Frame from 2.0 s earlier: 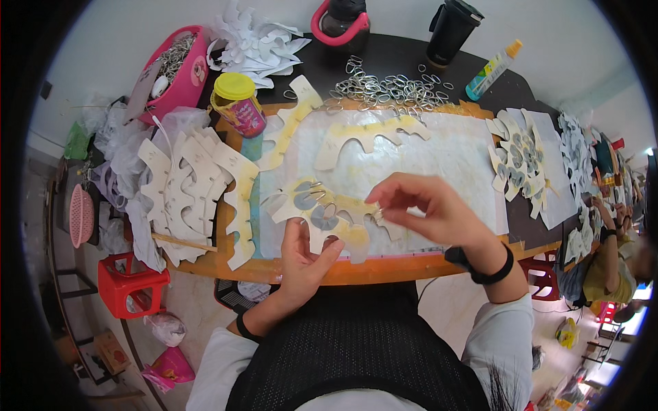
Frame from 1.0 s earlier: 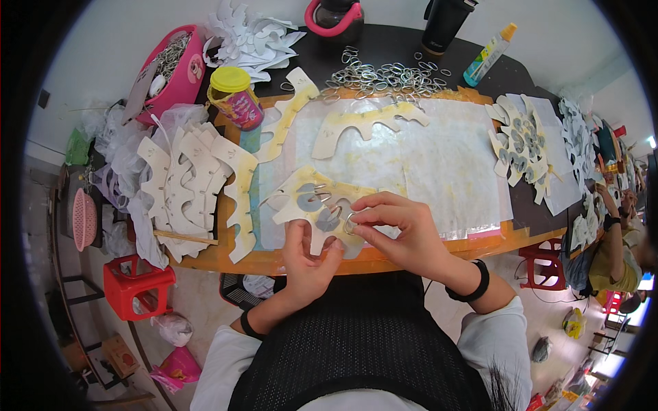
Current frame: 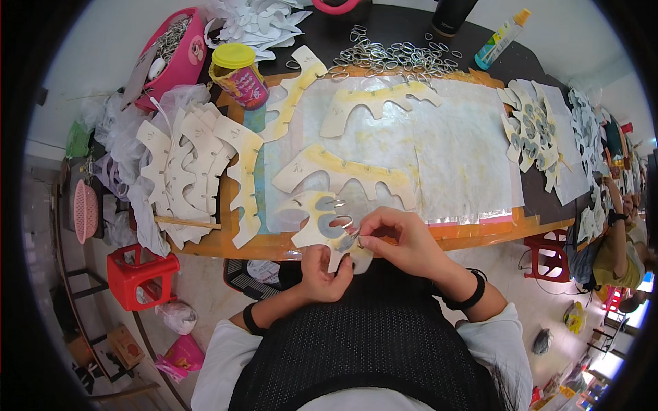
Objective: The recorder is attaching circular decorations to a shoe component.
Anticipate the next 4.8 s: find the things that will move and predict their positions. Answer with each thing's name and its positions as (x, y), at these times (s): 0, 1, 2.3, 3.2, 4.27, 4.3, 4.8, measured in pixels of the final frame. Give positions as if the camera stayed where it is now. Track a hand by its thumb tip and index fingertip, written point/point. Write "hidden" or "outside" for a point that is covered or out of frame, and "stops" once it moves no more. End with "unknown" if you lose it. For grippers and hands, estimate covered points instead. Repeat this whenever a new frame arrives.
cream shoe piece with grey patches and rings: (329, 226) (319, 211) (326, 223) (324, 220) (304, 218) (304, 217) (297, 211)
oval metal ring: (359, 240) (375, 228) (371, 233) (373, 230) hidden hidden hidden
left hand: (348, 263)/(337, 224) (364, 237)/(368, 234) (365, 251)/(369, 242) (362, 239)/(368, 234) (360, 233)/(358, 223) (360, 232)/(358, 223) (349, 235)/(364, 223)
right hand: (366, 239)/(365, 233) (388, 243)/(385, 231) (399, 245)/(385, 228) (401, 246)/(388, 229) (380, 252)/(379, 228) (381, 251)/(379, 226) (384, 250)/(370, 235)

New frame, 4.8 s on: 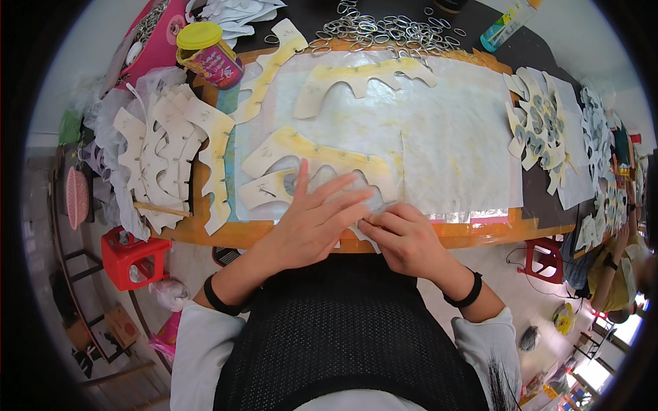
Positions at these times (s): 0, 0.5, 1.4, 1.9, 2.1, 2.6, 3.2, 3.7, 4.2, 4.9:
cream shoe piece with grey patches and rings: (290, 193) (319, 204) (317, 201) (317, 203) (318, 203) (331, 205) (361, 207) (347, 193) (348, 189) (349, 182)
oval metal ring: hidden (354, 212) (356, 211) (357, 211) (359, 213) (366, 219) (375, 222) (379, 207) (371, 213) hidden
left hand: (344, 220)/(360, 209) (345, 227)/(343, 223) (345, 224)/(348, 217) (344, 238)/(352, 225) (345, 241)/(353, 226) (359, 225)/(358, 208) (359, 228)/(359, 222) (364, 218)/(364, 199) (361, 224)/(360, 199) (360, 219)/(359, 191)
right hand: (381, 237)/(366, 221) (376, 235)/(367, 217) (373, 231)/(362, 206) (371, 236)/(369, 223) (373, 241)/(374, 227) (373, 224)/(378, 211) (385, 225)/(384, 232) (382, 222)/(381, 208) (377, 214)/(379, 201) (369, 202)/(377, 192)

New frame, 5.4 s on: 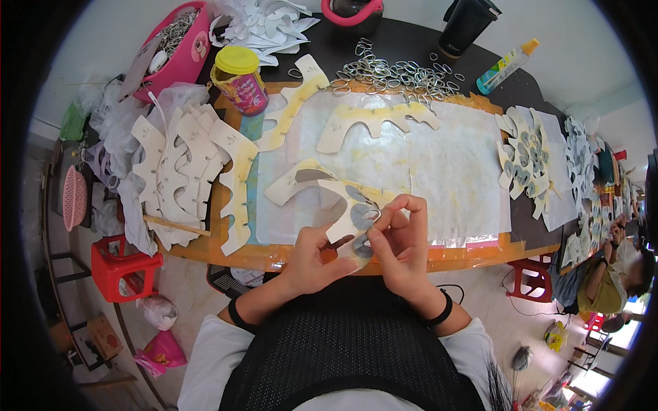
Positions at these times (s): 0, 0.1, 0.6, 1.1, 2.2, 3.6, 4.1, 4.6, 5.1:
cream shoe piece with grey patches and rings: (354, 214) (352, 213) (332, 209) (331, 228) (338, 235) (331, 251) (338, 236) (346, 228) (342, 226)
oval metal ring: hidden hidden (354, 229) (351, 244) (362, 249) hidden (363, 246) (352, 217) (355, 231)
left hand: (359, 255)/(362, 220) (365, 248)/(369, 221) (339, 232)/(337, 242) (339, 237)/(347, 236) (340, 251)/(349, 228) (335, 230)/(347, 232) (344, 253)/(350, 248) (336, 236)/(336, 209) (340, 236)/(340, 216)
right hand: (373, 230)/(391, 202) (372, 230)/(389, 203) (365, 226)/(363, 218) (352, 259)/(360, 262) (360, 262)/(368, 258) (393, 235)/(374, 258) (366, 253)/(367, 258) (383, 239)/(378, 242) (363, 244)/(364, 240)

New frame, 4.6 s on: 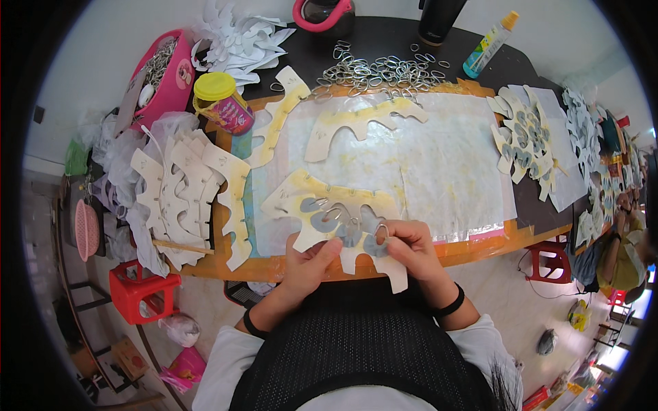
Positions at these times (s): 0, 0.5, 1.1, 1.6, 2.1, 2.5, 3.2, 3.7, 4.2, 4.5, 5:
cream shoe piece with grey patches and rings: (347, 234) (343, 233) (343, 236) (357, 242) (366, 242) (359, 240) (354, 240) stops
oval metal ring: (353, 223) (356, 237) (361, 233) (365, 232) (374, 235) (374, 234) (368, 233) (368, 234) (360, 234) stops
left hand: (338, 243)/(336, 216) (342, 243)/(340, 223) (295, 245)/(249, 220) (354, 252)/(359, 237) (361, 259)/(368, 244) (371, 257)/(374, 241) (372, 254)/(368, 242) (370, 260)/(370, 244) (349, 262)/(352, 245) (349, 257)/(349, 239) (353, 250)/(355, 239)
right hand: (386, 241)/(381, 244) (365, 248)/(367, 244) (378, 237)/(383, 216) (408, 234)/(420, 204) (404, 253)/(394, 240) (396, 244)/(390, 233) (398, 248)/(389, 236) (397, 253)/(385, 238) (383, 248)/(377, 233) (379, 254)/(370, 245) (376, 249)/(372, 235)

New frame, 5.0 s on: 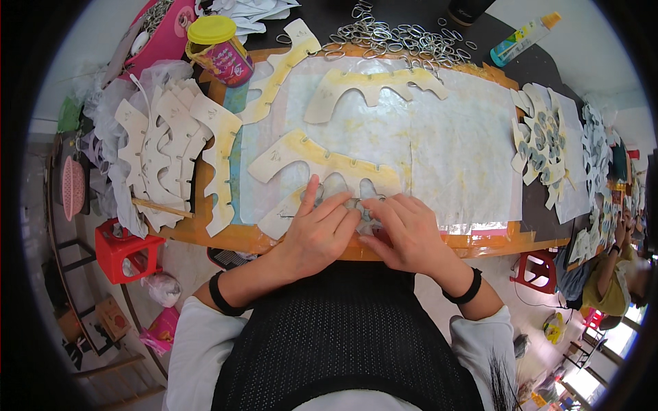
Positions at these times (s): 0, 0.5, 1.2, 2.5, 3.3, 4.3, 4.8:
cream shoe piece with grey patches and rings: (347, 213) (345, 213) (346, 210) (337, 211) (328, 223) (341, 234) (338, 227)
left hand: (351, 224)/(355, 212) (351, 242)/(350, 225) (345, 233)/(345, 220) (330, 244)/(334, 221) (319, 227)/(316, 206) (313, 186)/(301, 176) (334, 214)/(347, 215)
right hand: (376, 226)/(373, 211) (376, 243)/(374, 229) (377, 238)/(368, 216) (404, 207)/(402, 186) (336, 230)/(344, 220) (348, 236)/(351, 238) (343, 240)/(350, 239)

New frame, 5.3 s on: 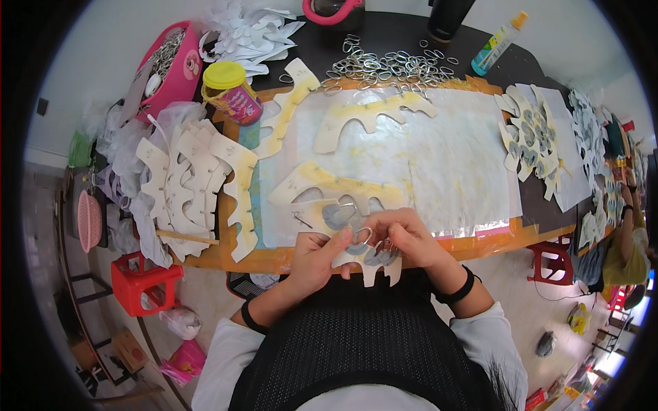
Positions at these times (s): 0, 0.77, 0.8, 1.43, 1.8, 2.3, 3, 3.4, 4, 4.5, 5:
cream shoe piece with grey patches and rings: (356, 245) (527, 132) stops
oval metal ring: hidden hidden hidden hidden hidden (364, 45) (331, 155) (366, 102) (365, 109) stops
oval metal ring: hidden hidden hidden hidden hidden hidden (308, 182) (302, 192) (328, 187) (354, 138) (380, 111)
left hand: (345, 230)/(360, 232) (305, 204)/(299, 188) (300, 197)/(293, 180) (313, 179)/(305, 164) (323, 180)/(310, 158) (322, 190)/(312, 170) (298, 183)/(296, 176) (294, 193)/(293, 189) (319, 188)/(317, 184) (331, 187)/(330, 174) (319, 192)/(320, 186)
right hand: (376, 224)/(371, 241) (540, 143)/(529, 141) (536, 145)/(526, 143) (393, 66)/(386, 61) (369, 68)/(360, 53) (373, 48)/(367, 42) (345, 149)/(336, 154) (376, 90)/(365, 90) (372, 96)/(367, 96) (365, 129)/(357, 128) (386, 103)/(380, 98)

